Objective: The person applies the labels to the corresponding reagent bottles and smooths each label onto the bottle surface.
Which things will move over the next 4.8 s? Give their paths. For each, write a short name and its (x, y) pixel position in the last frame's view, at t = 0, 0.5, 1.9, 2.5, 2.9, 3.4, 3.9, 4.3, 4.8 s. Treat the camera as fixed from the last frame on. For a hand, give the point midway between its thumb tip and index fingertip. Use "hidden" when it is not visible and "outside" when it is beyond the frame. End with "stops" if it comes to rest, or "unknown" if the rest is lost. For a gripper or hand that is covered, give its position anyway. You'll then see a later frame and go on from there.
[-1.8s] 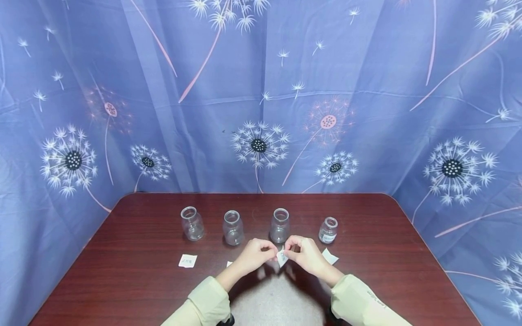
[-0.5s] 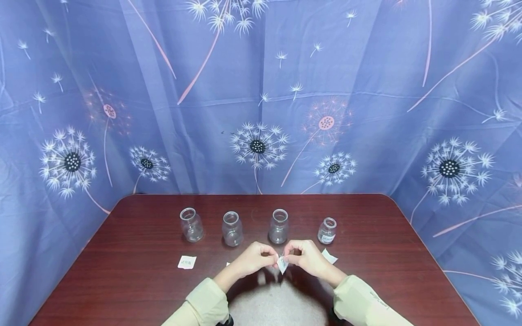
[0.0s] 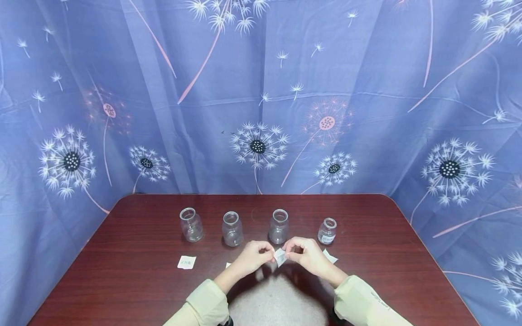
white handwritten label: (281, 256) (282, 255) (290, 252) (282, 246) (282, 243) (281, 239) stops
white label backing paper: (280, 257) (277, 249) (272, 265) stops
left hand: (276, 257) (271, 251) (281, 248) (279, 250) (281, 244) (278, 238) stops
right hand: (290, 255) (291, 252) (295, 247) (292, 243) (290, 244) (288, 238) (288, 237) (289, 236) (291, 234)

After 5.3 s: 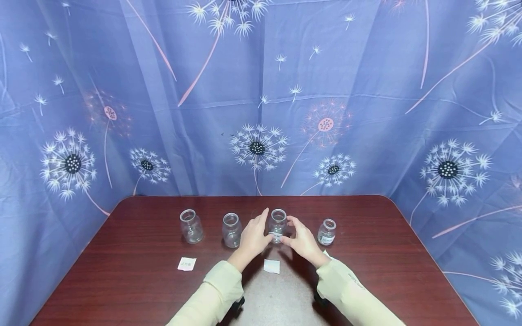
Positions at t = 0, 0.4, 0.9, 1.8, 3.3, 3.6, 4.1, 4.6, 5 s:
left hand: (273, 222) (278, 225) (275, 228) (278, 229) (274, 221) (262, 220) (236, 253) (231, 267) (230, 270)
right hand: (286, 228) (287, 225) (289, 227) (289, 228) (299, 224) (299, 226) (266, 250) (243, 265) (241, 269)

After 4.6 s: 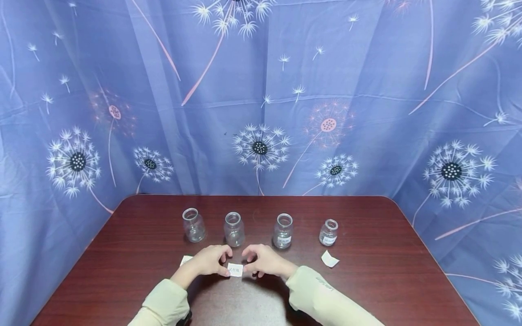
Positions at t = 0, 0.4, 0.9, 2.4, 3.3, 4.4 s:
white handwritten label: (235, 270) (234, 270) (234, 269) (237, 246) (238, 249) (242, 257)
white label backing paper: (235, 270) (234, 270) (234, 269) (237, 246) (238, 249) (242, 257)
left hand: (233, 266) (232, 269) (231, 269) (233, 245) (234, 247) (237, 254)
right hand: (245, 264) (242, 268) (243, 270) (246, 251) (245, 245) (248, 250)

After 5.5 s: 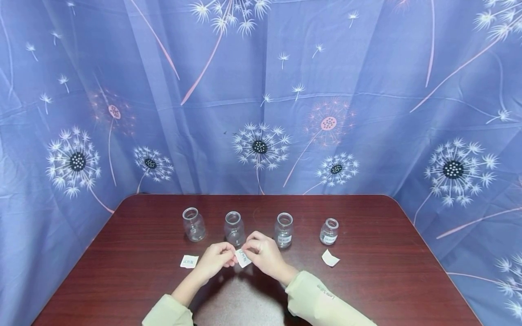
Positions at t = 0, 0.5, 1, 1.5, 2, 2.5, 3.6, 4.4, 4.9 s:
white handwritten label: (243, 257) (243, 257) (241, 256) (242, 255) (249, 253) (252, 255) (241, 249) (235, 243) (234, 239)
white label backing paper: (243, 258) (242, 258) (240, 256) (236, 248) (233, 259) (237, 262) stops
left hand: (237, 256) (237, 256) (236, 254) (230, 248) (228, 256) (229, 252) (236, 247) (231, 244) (229, 240)
right hand: (246, 251) (245, 251) (245, 255) (249, 257) (256, 251) (256, 251) (251, 247) (243, 241) (242, 239)

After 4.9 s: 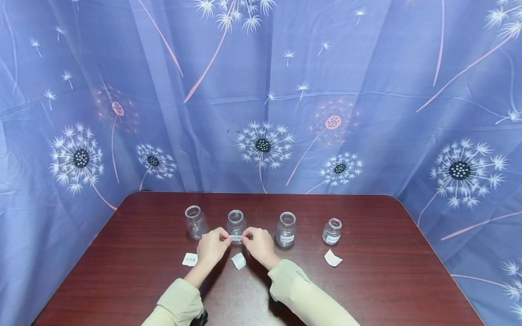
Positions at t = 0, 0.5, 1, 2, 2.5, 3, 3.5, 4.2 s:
left hand: (232, 239) (230, 238) (235, 226) (234, 227) (236, 228) (234, 225) (224, 226) (192, 247)
right hand: (245, 237) (248, 239) (250, 227) (247, 225) (244, 229) (246, 226) (251, 231) (231, 256)

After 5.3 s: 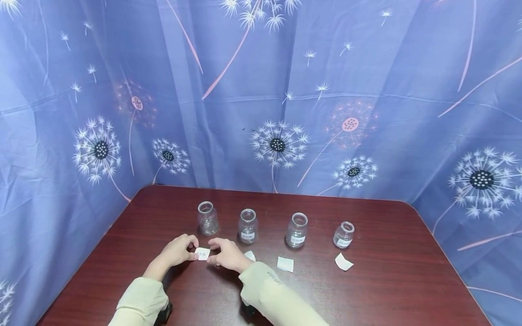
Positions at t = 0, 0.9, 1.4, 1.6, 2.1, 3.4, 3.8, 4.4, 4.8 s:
white handwritten label with backing: (202, 254) (203, 254) (206, 255) (207, 253) (205, 240) (210, 246) (213, 250) (215, 258) (216, 261)
left hand: (200, 254) (200, 254) (203, 254) (204, 251) (204, 244) (207, 246) (211, 249) (211, 252) (211, 259)
right hand: (210, 252) (209, 253) (211, 255) (210, 257) (209, 248) (218, 243) (218, 247) (219, 250) (218, 254)

